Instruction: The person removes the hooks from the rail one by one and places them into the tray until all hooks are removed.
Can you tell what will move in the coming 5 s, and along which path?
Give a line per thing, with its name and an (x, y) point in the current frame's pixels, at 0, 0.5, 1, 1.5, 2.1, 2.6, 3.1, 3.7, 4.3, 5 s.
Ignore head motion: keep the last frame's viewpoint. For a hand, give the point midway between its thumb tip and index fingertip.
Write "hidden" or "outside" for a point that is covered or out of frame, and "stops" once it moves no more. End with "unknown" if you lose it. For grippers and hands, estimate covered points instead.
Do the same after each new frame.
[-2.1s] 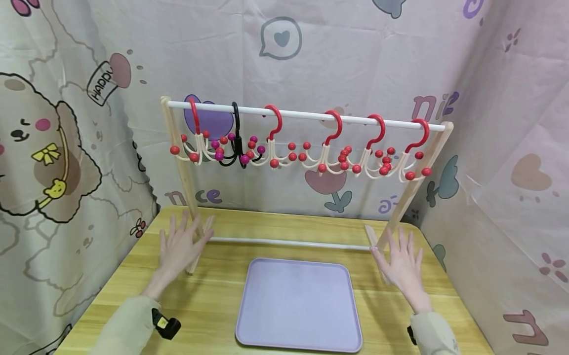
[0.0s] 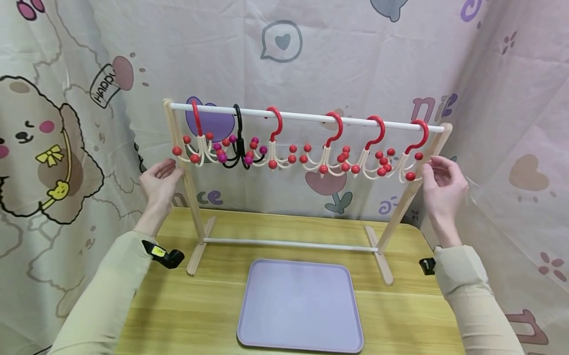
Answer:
red and cream multi-prong hook: (406, 158) (406, 158) (406, 158) (404, 156) (406, 156) (408, 156) (411, 152) (415, 148) (418, 153) (416, 181)
right hand: (428, 159) (423, 143) (419, 139) (415, 142) (417, 142) (420, 139) (425, 134) (432, 132) (438, 142) (433, 176)

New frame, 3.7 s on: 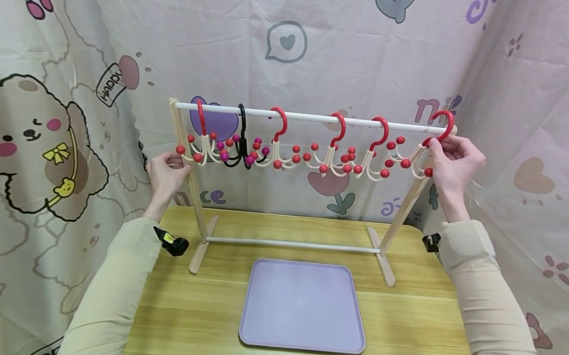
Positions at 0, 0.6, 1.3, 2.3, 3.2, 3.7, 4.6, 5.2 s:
red and cream multi-prong hook: (420, 150) (422, 154) (419, 183) (344, 240) (303, 259) (286, 265) (272, 269) (271, 270)
right hand: (436, 134) (442, 144) (438, 178) (351, 234) (306, 253) (287, 259) (273, 265) (272, 266)

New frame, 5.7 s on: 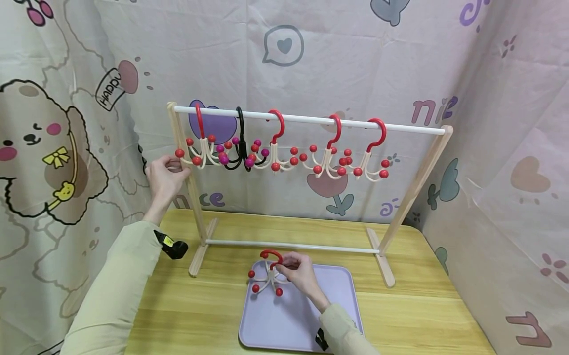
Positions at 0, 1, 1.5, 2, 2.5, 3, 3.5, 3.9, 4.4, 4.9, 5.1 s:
right hand: (271, 268) (269, 269) (270, 269) (272, 260) (282, 246) (302, 224) (327, 202) (348, 186) (364, 168) (377, 152) (378, 148)

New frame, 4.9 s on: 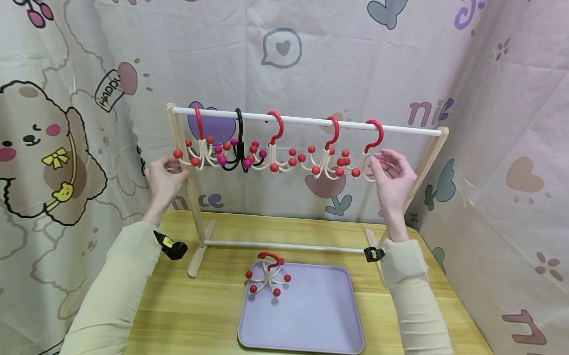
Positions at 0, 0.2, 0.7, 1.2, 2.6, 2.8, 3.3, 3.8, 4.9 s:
red and cream multi-prong hook: (365, 156) (365, 156) (365, 156) (365, 155) (370, 152) (370, 151) (380, 155) (377, 176) (332, 244)
right hand: (374, 153) (375, 149) (374, 143) (371, 142) (375, 138) (378, 137) (392, 142) (390, 168) (337, 241)

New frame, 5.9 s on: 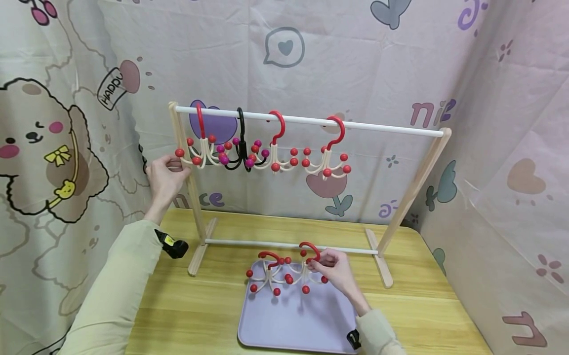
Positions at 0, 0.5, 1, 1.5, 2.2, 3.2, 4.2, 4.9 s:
right hand: (307, 265) (302, 270) (301, 274) (299, 275) (301, 276) (301, 275) (308, 256) (321, 225)

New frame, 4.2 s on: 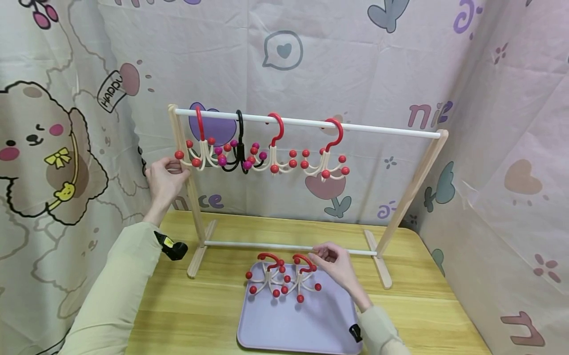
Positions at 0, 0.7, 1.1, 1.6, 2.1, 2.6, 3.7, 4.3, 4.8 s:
right hand: (307, 257) (320, 226) (329, 203) (339, 174) (339, 151) (335, 141) (331, 141) (335, 136) (339, 141)

